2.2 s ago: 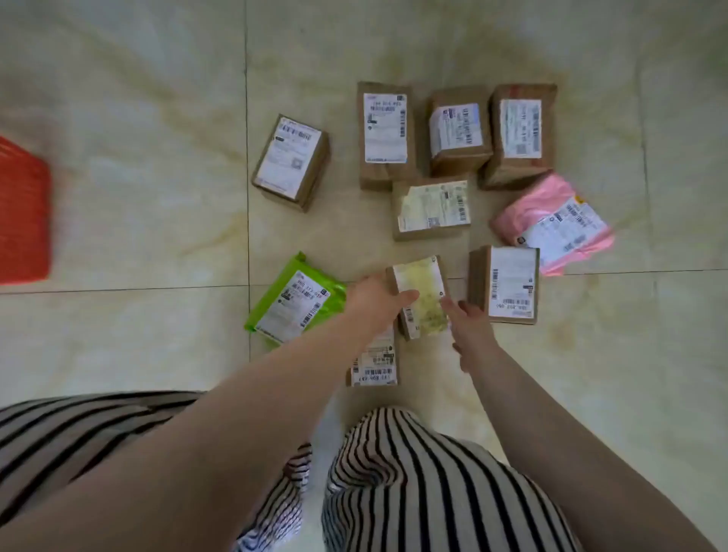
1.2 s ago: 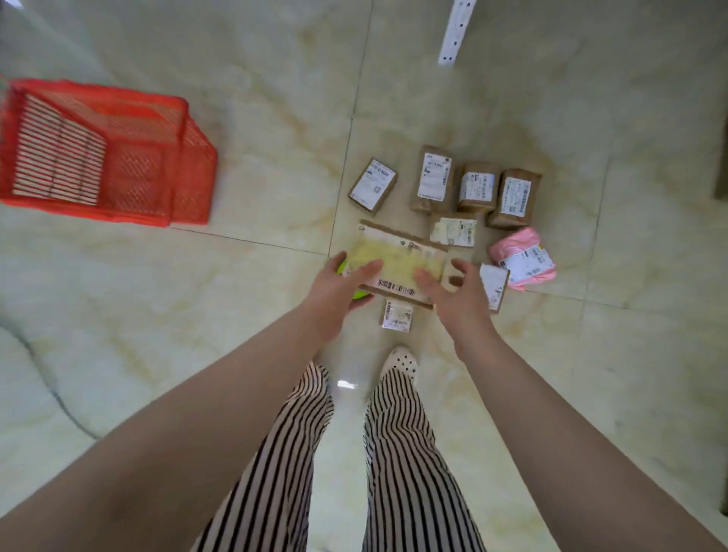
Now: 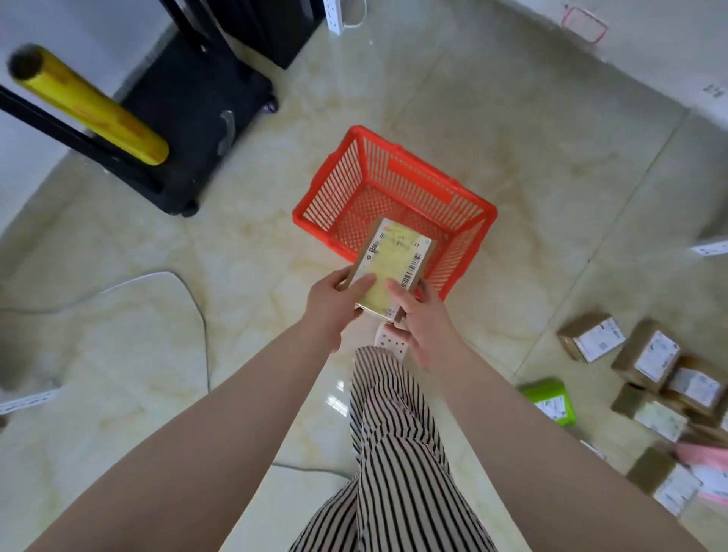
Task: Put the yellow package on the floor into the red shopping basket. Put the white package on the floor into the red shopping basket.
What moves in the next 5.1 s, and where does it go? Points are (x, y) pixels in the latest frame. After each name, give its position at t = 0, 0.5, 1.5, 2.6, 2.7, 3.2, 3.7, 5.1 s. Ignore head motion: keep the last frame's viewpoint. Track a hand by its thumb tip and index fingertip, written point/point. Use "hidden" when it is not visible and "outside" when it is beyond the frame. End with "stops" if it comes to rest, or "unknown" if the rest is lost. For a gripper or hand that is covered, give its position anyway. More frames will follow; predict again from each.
cardboard box with yellow label: (391, 267) (361, 176) (369, 199) stops
cardboard box with white QR-code label: (593, 338) (593, 338) (593, 338) (593, 338) (593, 338) (593, 338) (593, 338) (639, 312)
left hand: (371, 276)/(362, 272) (344, 175)/(339, 179) (359, 197)/(350, 200) (442, 227)/(435, 235) (470, 261)/(465, 265) (661, 412)/(622, 396) outside/(710, 342) (649, 312)/(618, 293)
right hand: (384, 282)/(398, 271) (355, 183)/(367, 188) (365, 200)/(374, 204) (470, 260)/(460, 263) (502, 299)/(489, 301) (682, 457)/(676, 461) outside (652, 326)/(646, 333)

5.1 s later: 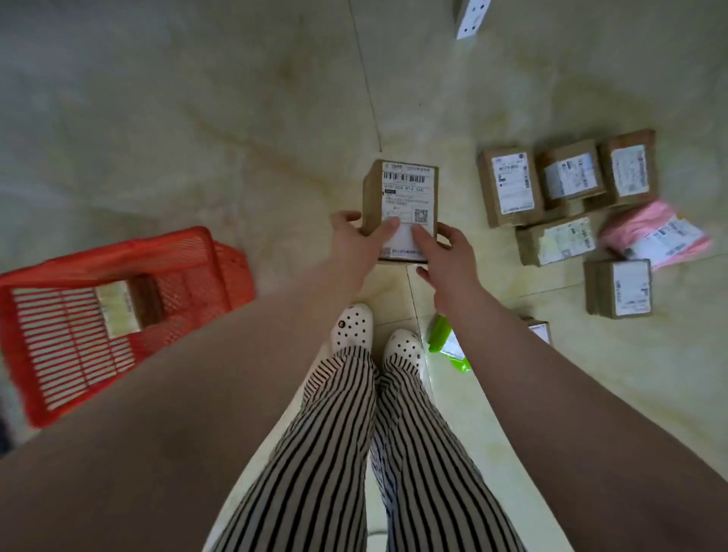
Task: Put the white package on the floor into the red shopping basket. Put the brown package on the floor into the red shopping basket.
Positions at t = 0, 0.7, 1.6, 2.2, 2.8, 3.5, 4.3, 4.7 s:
cardboard box with white QR-code label: (404, 211) (82, 339) (127, 311) (175, 291) (149, 298) stops
left hand: (393, 218)/(360, 217) (6, 386)/(28, 370) (84, 333)/(114, 340) (140, 310)/(160, 314) (116, 327)/(134, 341) (10, 481)/outside outside outside
right hand: (414, 227)/(430, 226) (29, 392)/(59, 360) (91, 338)/(106, 325) (153, 309)/(162, 297) (137, 316)/(169, 310) (76, 472)/(83, 471) outside outside

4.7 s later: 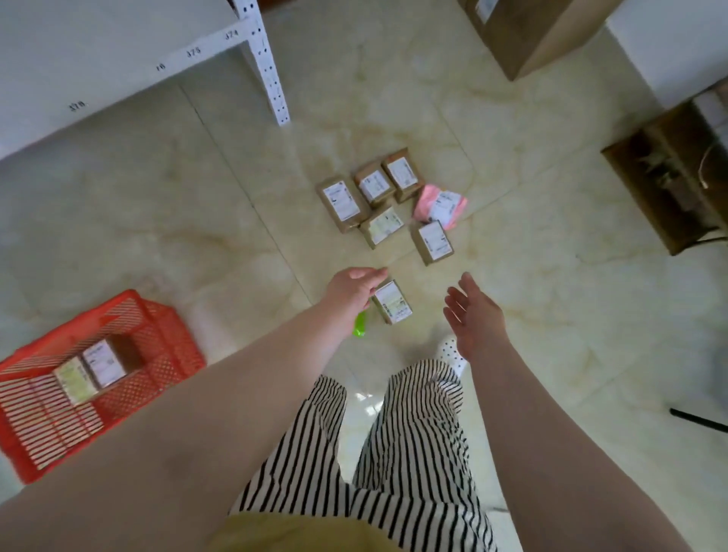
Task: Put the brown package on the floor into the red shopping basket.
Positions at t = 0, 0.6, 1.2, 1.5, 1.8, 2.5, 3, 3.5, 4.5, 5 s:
brown box with white red-logo label: (433, 241) (433, 241) (433, 241) (439, 244) (449, 237) (420, 323) (253, 405) (115, 459) (90, 365) (134, 345)
left hand: (387, 271)/(381, 274) (469, 241)/(455, 247) (435, 248)/(419, 255) (441, 239)/(426, 246) (454, 239)/(430, 242) (404, 316)/(389, 298) (263, 426)/(244, 427) (105, 489)/(101, 471) (65, 404)/(82, 408) (108, 367)/(120, 377)
right hand: (458, 275)/(452, 283) (507, 230)/(505, 236) (450, 244)/(455, 246) (451, 244)/(453, 251) (462, 243)/(465, 251) (434, 306)/(426, 305) (272, 415)/(268, 418) (120, 476)/(128, 463) (91, 377)/(106, 363) (135, 350)/(145, 337)

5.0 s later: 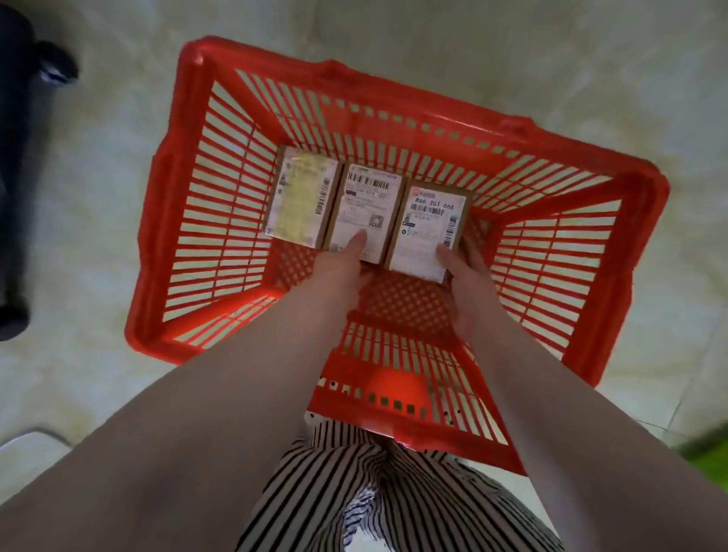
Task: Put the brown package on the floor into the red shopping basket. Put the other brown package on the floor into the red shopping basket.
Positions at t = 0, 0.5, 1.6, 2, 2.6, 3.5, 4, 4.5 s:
right hand: (433, 250)/(449, 233) (428, 247)/(446, 236) outside outside outside outside outside outside

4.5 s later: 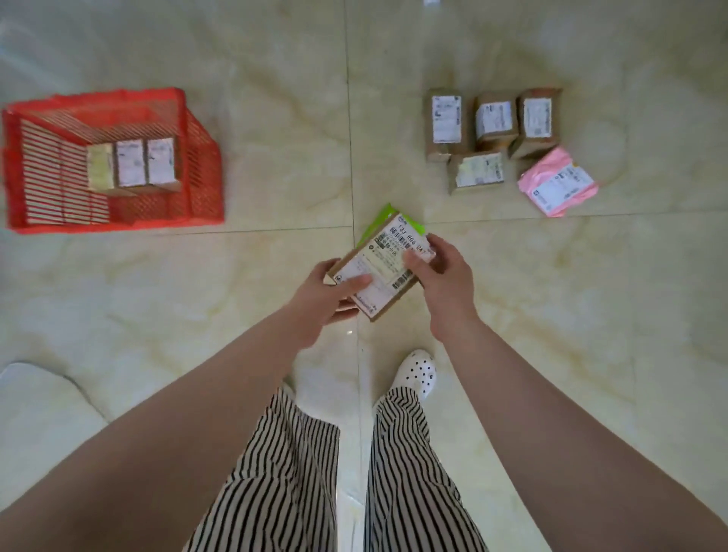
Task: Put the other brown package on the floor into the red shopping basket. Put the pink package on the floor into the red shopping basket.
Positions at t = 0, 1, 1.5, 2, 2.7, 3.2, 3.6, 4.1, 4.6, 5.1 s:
brown box with white and cream label: (382, 265) (1, 240) outside outside (76, 151) stops
left hand: (369, 282)/(348, 268) outside outside outside (60, 157)/(74, 169) (61, 157)/(74, 171) (11, 141)/(39, 170) outside outside (202, 144)/(229, 155)
right hand: (401, 255)/(421, 238) outside/(33, 241) outside outside (62, 155)/(91, 158) (66, 156)/(89, 157) (38, 139)/(85, 151) outside outside (375, 234)/(376, 243)

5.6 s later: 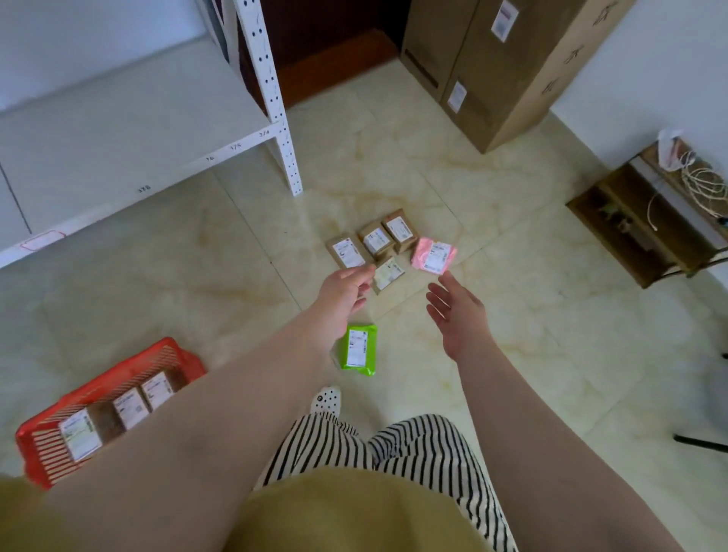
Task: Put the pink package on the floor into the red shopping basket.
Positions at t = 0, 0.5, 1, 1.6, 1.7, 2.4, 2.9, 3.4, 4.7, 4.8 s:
brown box with torn pale-yellow label: (388, 274) (388, 274) (388, 274) (388, 274) (384, 277) (407, 244) (434, 242) (301, 382) (22, 478) (28, 469)
left hand: (375, 269)/(373, 273) (410, 225)/(411, 225) (406, 226)/(394, 237) (379, 272)/(366, 284) (381, 272)/(372, 283) (415, 241)/(394, 253) (441, 255)/(438, 258) (300, 417)/(302, 421) outside outside
right hand: (440, 276)/(436, 281) (488, 212)/(482, 219) (457, 215)/(456, 217) (401, 264)/(406, 263) (397, 266)/(401, 266) (422, 234)/(425, 234) (455, 239)/(449, 235) (313, 394)/(308, 389) outside/(9, 487) outside/(21, 474)

